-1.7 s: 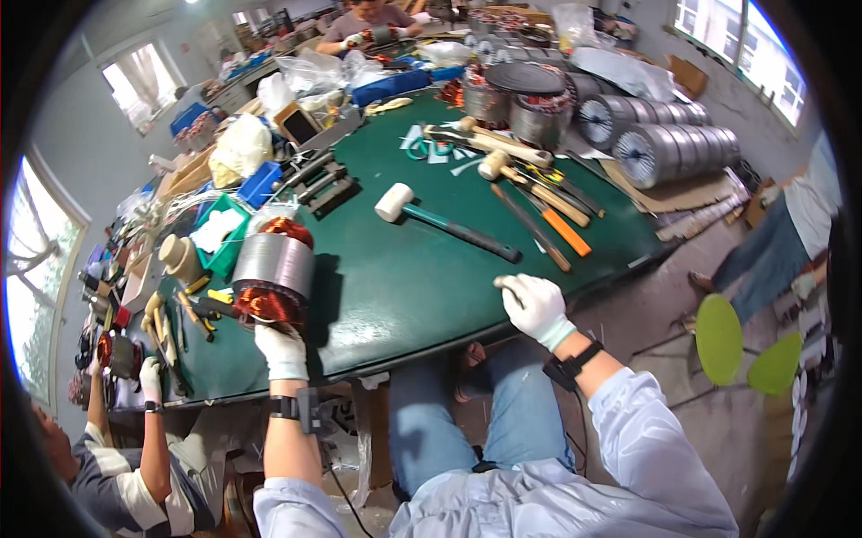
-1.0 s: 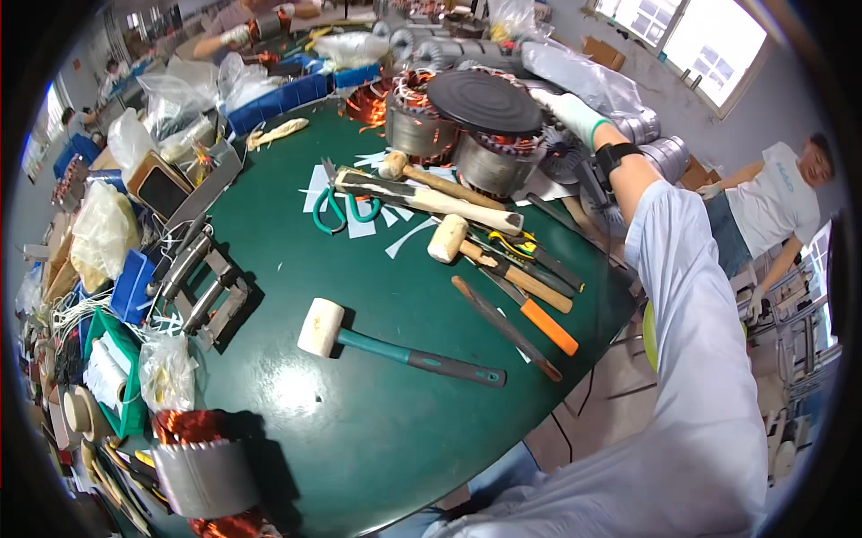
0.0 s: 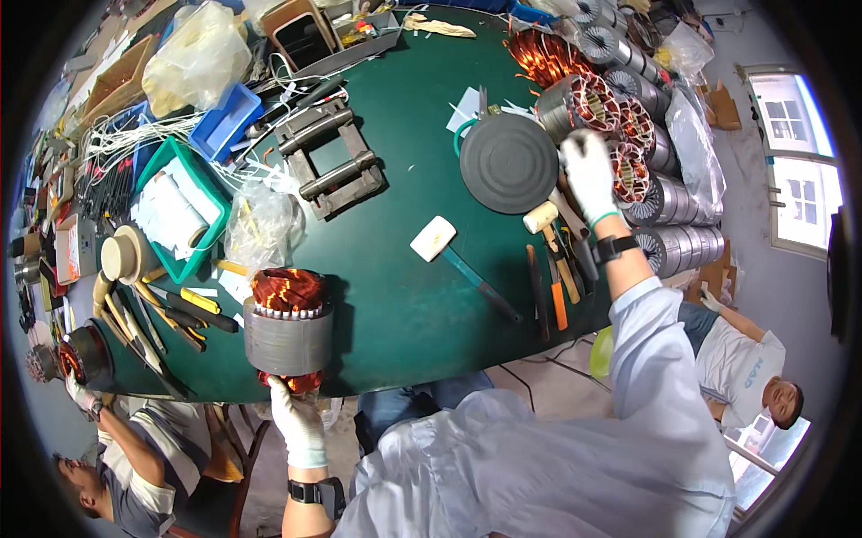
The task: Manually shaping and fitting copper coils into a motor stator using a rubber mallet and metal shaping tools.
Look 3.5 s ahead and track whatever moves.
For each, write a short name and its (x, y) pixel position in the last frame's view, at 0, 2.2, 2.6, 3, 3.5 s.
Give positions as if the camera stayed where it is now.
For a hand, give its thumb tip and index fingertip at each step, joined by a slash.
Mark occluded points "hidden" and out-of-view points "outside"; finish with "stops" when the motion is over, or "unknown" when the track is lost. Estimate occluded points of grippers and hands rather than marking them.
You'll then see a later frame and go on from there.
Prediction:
steel motor stator with copper coils: (288, 334) (426, 314) stops
round dark gray turntable disc: (509, 163) (400, 276) stops
long pale wooden shaping stick with black patch: (550, 183) (550, 183) (550, 183) (542, 166) (588, 369)
left hand: (267, 378)/(279, 356) (377, 326)/(386, 320) (336, 339)/(334, 323) (438, 423)/(439, 409) (586, 378)/(585, 349)
right hand: (573, 142)/(584, 134) (397, 357)/(415, 351) (497, 296)/(493, 293) (542, 181)/(524, 156) (565, 369)/(548, 375)

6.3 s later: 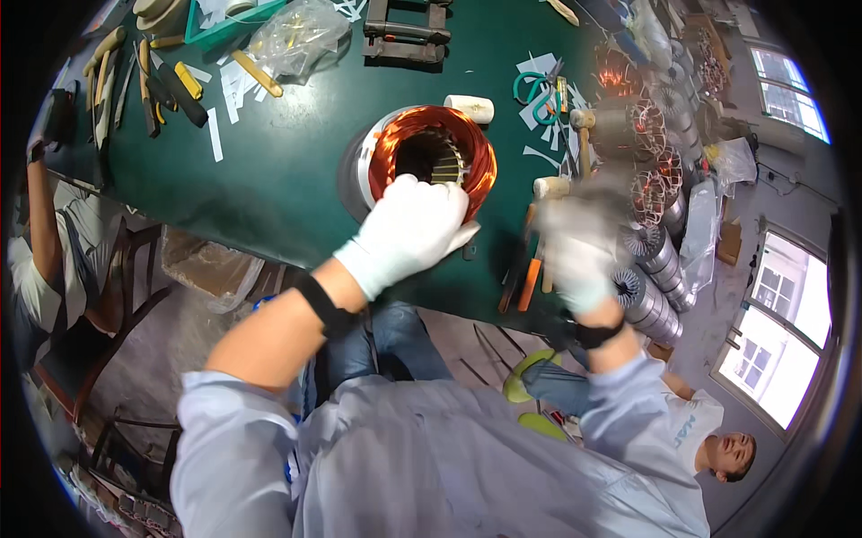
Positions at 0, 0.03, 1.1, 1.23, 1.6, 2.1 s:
steel motor stator with copper coils: (427, 164) (411, 167) (400, 168) (403, 168) (394, 176) (387, 173)
long pale wooden shaping stick with black patch: (593, 215) (445, 118) (664, 161) (456, 117) (454, 154) (517, 160)
wooden mallet with curved brown handle: (585, 143) (585, 143) (585, 143) (585, 143) (585, 143) (555, 147)
left hand: (451, 224)/(425, 195) (453, 224)/(430, 196) (450, 224)/(427, 191) (440, 235)/(422, 198) (432, 229)/(413, 209) (416, 228)/(404, 202)
right hand: (575, 211)/(586, 181) (529, 196)/(553, 166) (531, 203)/(528, 175) (513, 207)/(497, 192) (478, 246)/(488, 203) (552, 204)/(567, 197)

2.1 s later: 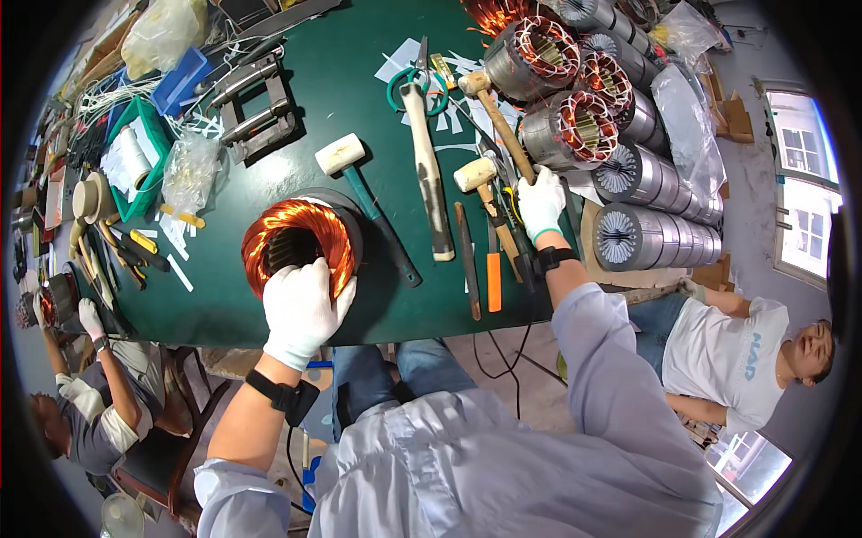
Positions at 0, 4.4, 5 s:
wooden mallet with curved brown handle: (498, 121) (389, 295) (496, 214)
left hand: (348, 283)/(324, 266) (246, 263)/(238, 234) (287, 285)/(284, 251)
right hand: (524, 182)/(540, 166) (553, 246)/(535, 242) (510, 282)/(515, 265)

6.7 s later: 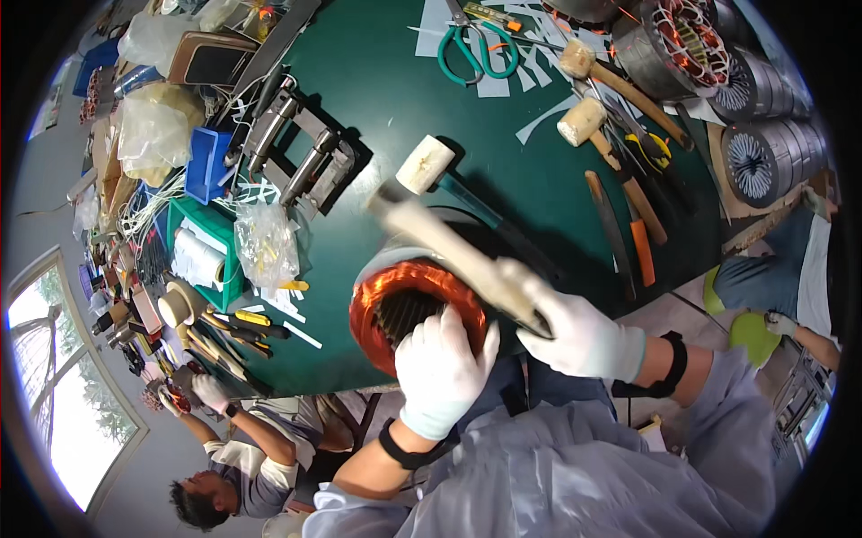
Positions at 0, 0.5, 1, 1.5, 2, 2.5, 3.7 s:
long pale wooden shaping stick with black patch: (465, 262) (618, 135) (485, 168) (438, 259) (592, 66) (422, 308) (428, 252)
left hand: (488, 322)/(450, 295) (488, 326)/(447, 306) (488, 329)/(448, 308) (490, 334)/(448, 303) (494, 333)/(446, 303) (486, 350)/(448, 309) (477, 353)/(453, 323)
right hand: (541, 286)/(523, 230) (586, 206)/(584, 157) (560, 231)/(532, 198) (549, 242)/(517, 222) (553, 199)/(533, 175) (544, 273)/(506, 247) (550, 261)/(517, 231)

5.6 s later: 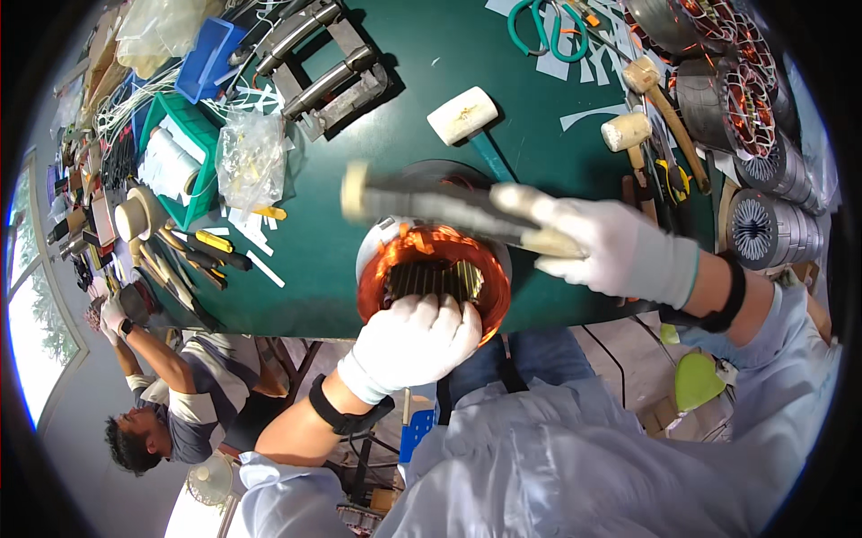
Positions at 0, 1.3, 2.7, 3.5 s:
long pale wooden shaping stick with black patch: (465, 213) (462, 185) (381, 200) (625, 58)
left hand: (458, 330)/(465, 306) (502, 308)/(478, 266) (462, 336)/(465, 282) (468, 350)/(453, 299)
right hand: (574, 219)/(560, 179) (573, 118)/(553, 94) (519, 117)/(454, 96) (574, 119)/(557, 84)

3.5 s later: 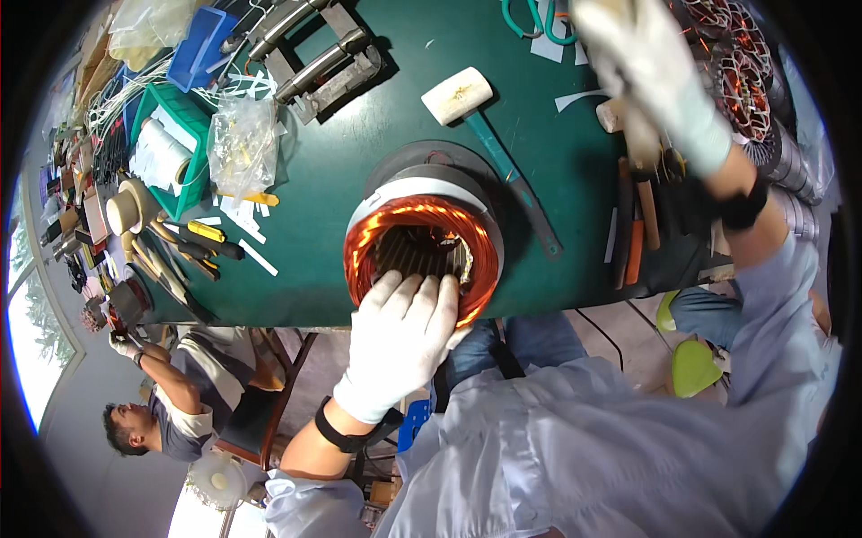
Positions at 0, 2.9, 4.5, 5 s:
long pale wooden shaping stick with black patch: (613, 34) (666, 114) (583, 149) (516, 199)
left hand: (464, 331)/(447, 278) (454, 308)/(449, 275) (471, 279)/(458, 250) (481, 270)/(466, 244)
right hand: (564, 94)/(546, 60) (609, 185)/(607, 153) (556, 253)/(587, 189) (528, 274)/(551, 217)

